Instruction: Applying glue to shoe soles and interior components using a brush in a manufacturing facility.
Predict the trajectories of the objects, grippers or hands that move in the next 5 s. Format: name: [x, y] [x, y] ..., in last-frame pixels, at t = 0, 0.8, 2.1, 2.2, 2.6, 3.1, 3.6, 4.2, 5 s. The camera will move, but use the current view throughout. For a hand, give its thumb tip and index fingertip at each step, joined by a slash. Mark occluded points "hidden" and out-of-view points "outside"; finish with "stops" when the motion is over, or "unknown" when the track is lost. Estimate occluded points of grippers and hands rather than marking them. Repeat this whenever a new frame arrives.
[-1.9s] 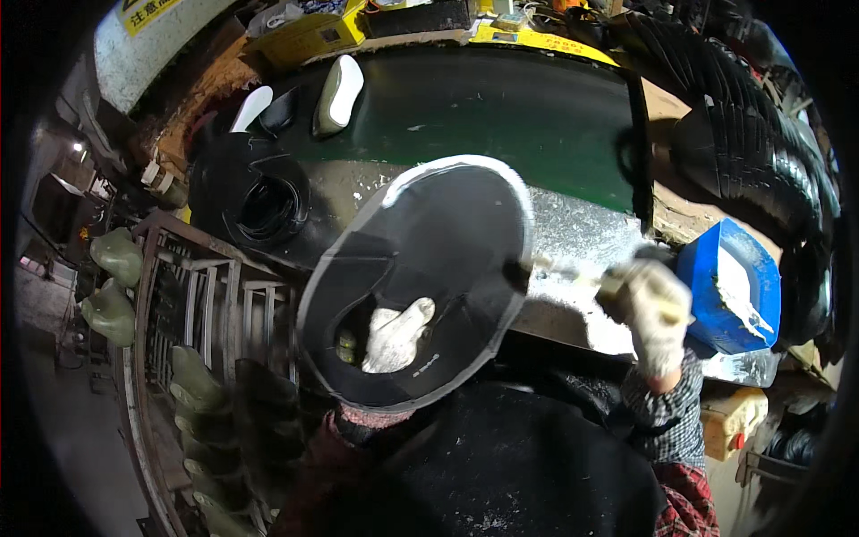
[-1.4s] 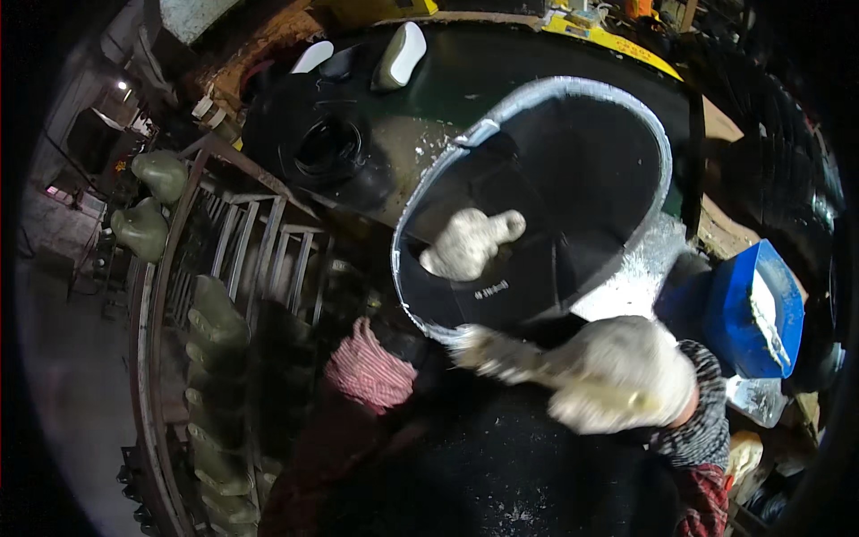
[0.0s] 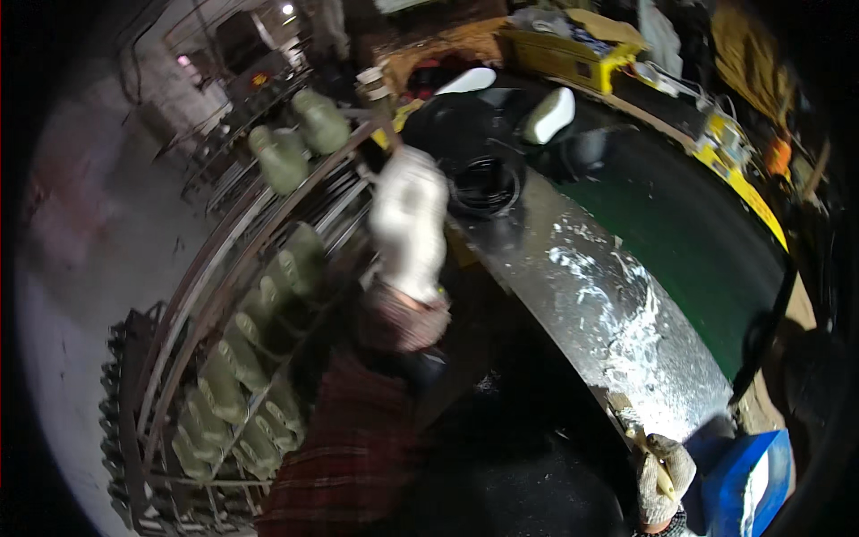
wooden-handled glue brush: [642, 443] [783, 463] [659, 383] [697, 339] [583, 444] [658, 397] [670, 363] [571, 380] [775, 439]
green shoe last with white insole: [278, 158] [386, 189] [557, 369] [565, 375] [570, 369] [564, 373] [555, 366] [565, 276] [601, 153]
black shoe upper: hidden hidden hidden hidden hidden hidden hidden [460, 160] [436, 146]
left hand: [424, 183]/[413, 159] [315, 266]/[363, 231] [505, 365]/[532, 401] [501, 363]/[533, 392] [510, 358]/[542, 371] [507, 365]/[535, 383] [494, 361]/[530, 392] [523, 300]/[532, 271] [423, 162]/[427, 147]

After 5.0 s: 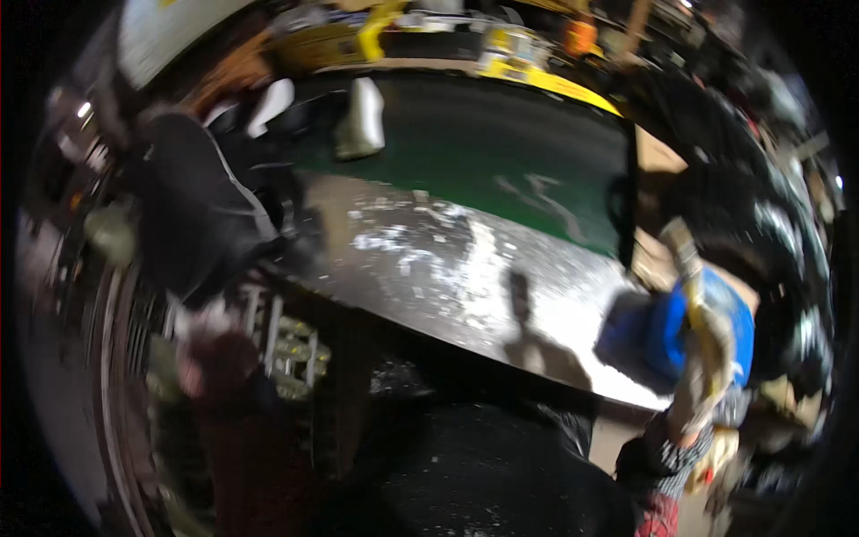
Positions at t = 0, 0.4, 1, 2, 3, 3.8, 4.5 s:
wooden-handled glue brush: [694, 285] [748, 351] [587, 274] [589, 356] [593, 327] [547, 326] [731, 278]
black shoe upper: [201, 208] [420, 280] [413, 319] [435, 305] [390, 156] [318, 141] [318, 141]
green shoe last with white insole: [113, 231] [113, 231] [113, 231] [113, 231] [113, 231] [113, 231] [256, 270]
left hand: [197, 230]/[200, 211] [409, 305]/[414, 291] [414, 338]/[421, 335] [436, 314]/[441, 304] [404, 203]/[408, 175] [133, 227]/[87, 251] [202, 354]/[234, 288]
right hand: [690, 340]/[702, 315] [754, 350]/[753, 346] [591, 295]/[589, 284] [617, 355]/[616, 338] [599, 342]/[606, 328] [568, 333]/[568, 320] [743, 320]/[744, 295]

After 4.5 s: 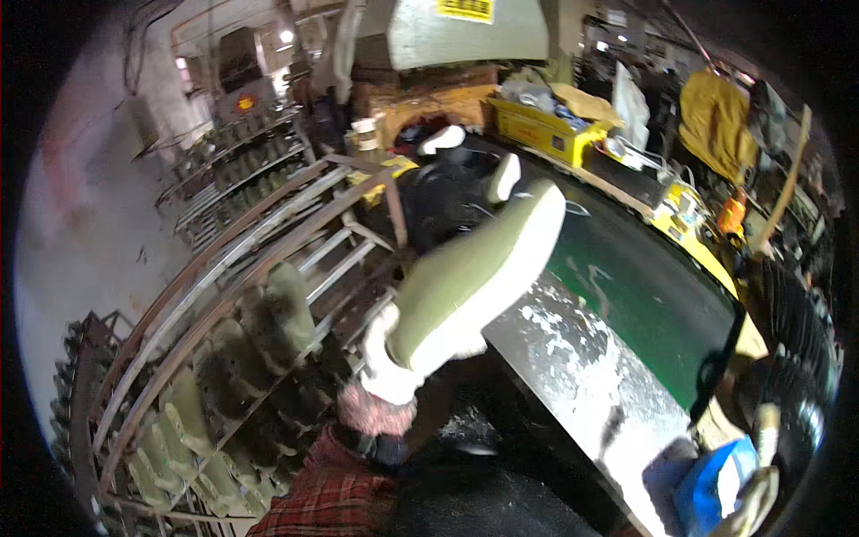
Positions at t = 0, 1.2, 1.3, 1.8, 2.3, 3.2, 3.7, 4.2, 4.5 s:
wooden-handled glue brush: [766, 450] [579, 454] [649, 351] [562, 438] [575, 430] [549, 392] [637, 442] [770, 489] [751, 522]
green shoe last with white insole: [472, 279] [521, 407] [531, 405] [536, 396] [526, 401] [527, 337] [552, 196] stops
black shoe upper: hidden hidden hidden hidden hidden [451, 226] [447, 215] [472, 235] [601, 366]
left hand: [396, 306]/[441, 280] [456, 402]/[492, 426] [467, 395]/[505, 427] [485, 392]/[520, 414] [474, 394]/[511, 414] [483, 328]/[510, 337] [446, 223]/[431, 195] [461, 279]/[470, 265] [584, 383]/[591, 370]
right hand: [760, 485]/[770, 468] [589, 453]/[587, 445] [650, 352]/[642, 355] [576, 438]/[573, 433] [603, 438]/[592, 426] [561, 414]/[556, 395] [643, 450]/[646, 441] [775, 490]/[776, 487] [755, 517]/[753, 520]

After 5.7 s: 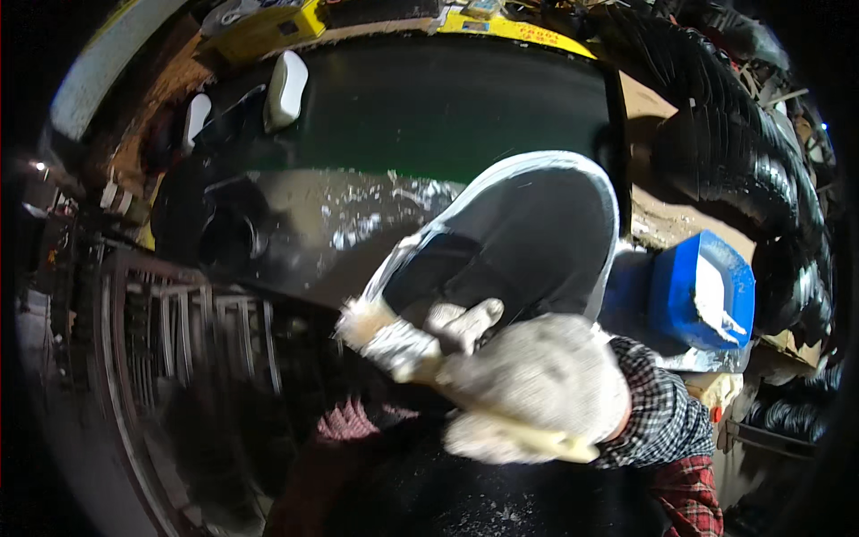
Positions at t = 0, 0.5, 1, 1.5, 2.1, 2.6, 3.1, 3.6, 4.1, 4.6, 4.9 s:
wooden-handled glue brush: [450, 383] [634, 420] [624, 491] [699, 323] [602, 355] [586, 361] [527, 391] [774, 295] [754, 328] [580, 282] [550, 304]
black shoe upper: [503, 255] [563, 310] [520, 323] [425, 345] [396, 166] [314, 105] stops
green shoe last with white insole: hidden hidden hidden hidden hidden [172, 438] [176, 412] [327, 373] [461, 351] [465, 349] [469, 345]
left hand: [473, 300]/[474, 314] [541, 327]/[546, 338] [528, 355]/[534, 349] [437, 382]/[456, 373] [426, 237]/[425, 218] [214, 336]/[206, 318] [190, 404]/[177, 414] [268, 437]/[322, 370] [405, 388]/[466, 393] [406, 376]/[467, 372] [402, 371]/[458, 363]
right hand: [446, 429]/[440, 363] [654, 413]/[635, 413] [655, 479]/[654, 464] [704, 356]/[709, 334] [619, 367]/[614, 353] [600, 371]/[598, 348] [546, 395]/[538, 385] [777, 325]/[778, 306] [766, 324]/[759, 325] [585, 281]/[577, 281] [545, 317]/[542, 312]

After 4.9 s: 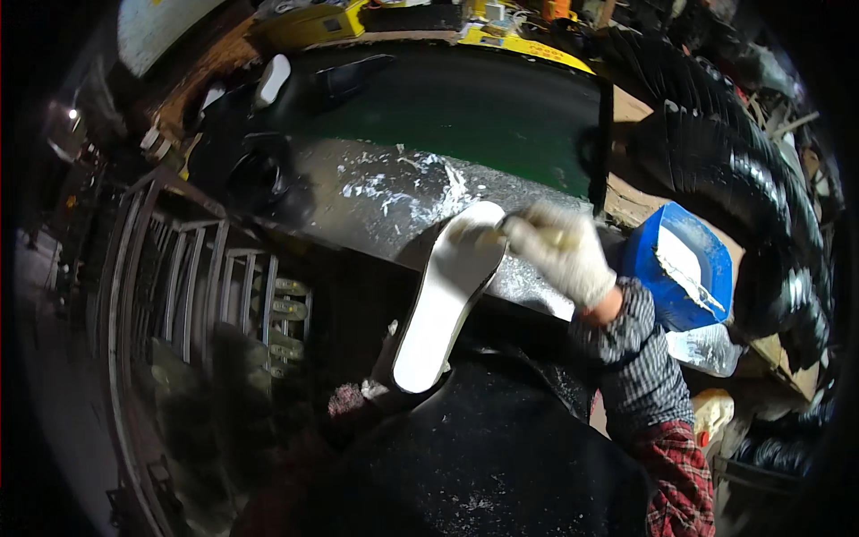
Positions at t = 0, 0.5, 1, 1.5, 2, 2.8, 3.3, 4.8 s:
wooden-handled glue brush: [517, 235] [523, 348] [540, 260] [575, 283] [669, 320] [669, 359] [663, 359] [683, 344]
green shoe last with white insole: [450, 295] [451, 298] [444, 294] [364, 86] stops
left hand: [386, 316]/[439, 318] [399, 306]/[448, 312] [389, 311]/[428, 310] [382, 171]/[418, 161] outside unknown
right hand: [510, 242]/[511, 245] [544, 356]/[532, 334] [557, 264]/[554, 247] [587, 294]/[587, 279] [668, 336]/[675, 317] [685, 374]/[694, 357] [680, 378]/[688, 357] [681, 363]/[688, 329]

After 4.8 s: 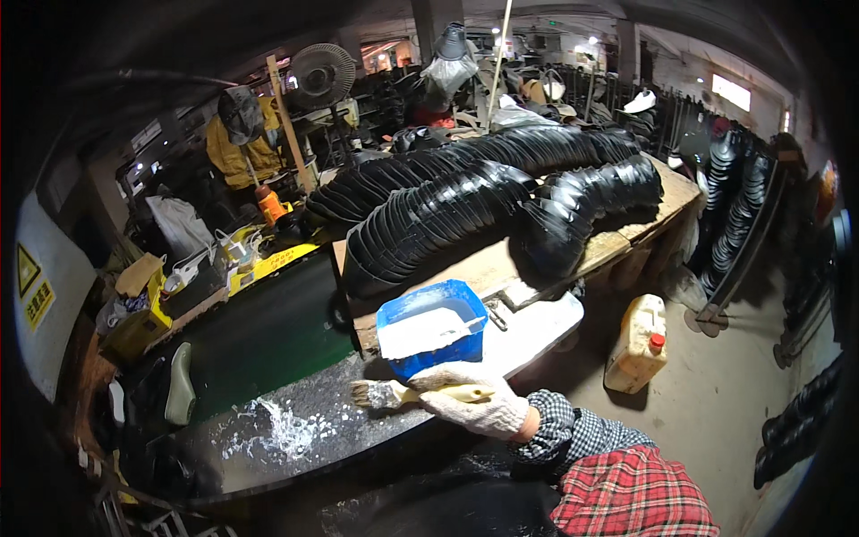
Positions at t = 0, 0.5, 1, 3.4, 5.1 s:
wooden-handled glue brush: [419, 395] [419, 392] [396, 391] [352, 398] [400, 411]
black shoe upper: hidden hidden [129, 472] [266, 459] [167, 397]
left hand: outside outside outside [308, 494]/[311, 498] [214, 449]/[216, 441]
right hand: [429, 405]/[416, 383] [431, 396]/[419, 380] [408, 386]/[402, 377] [357, 385]/[351, 383] [408, 403]/[409, 403]

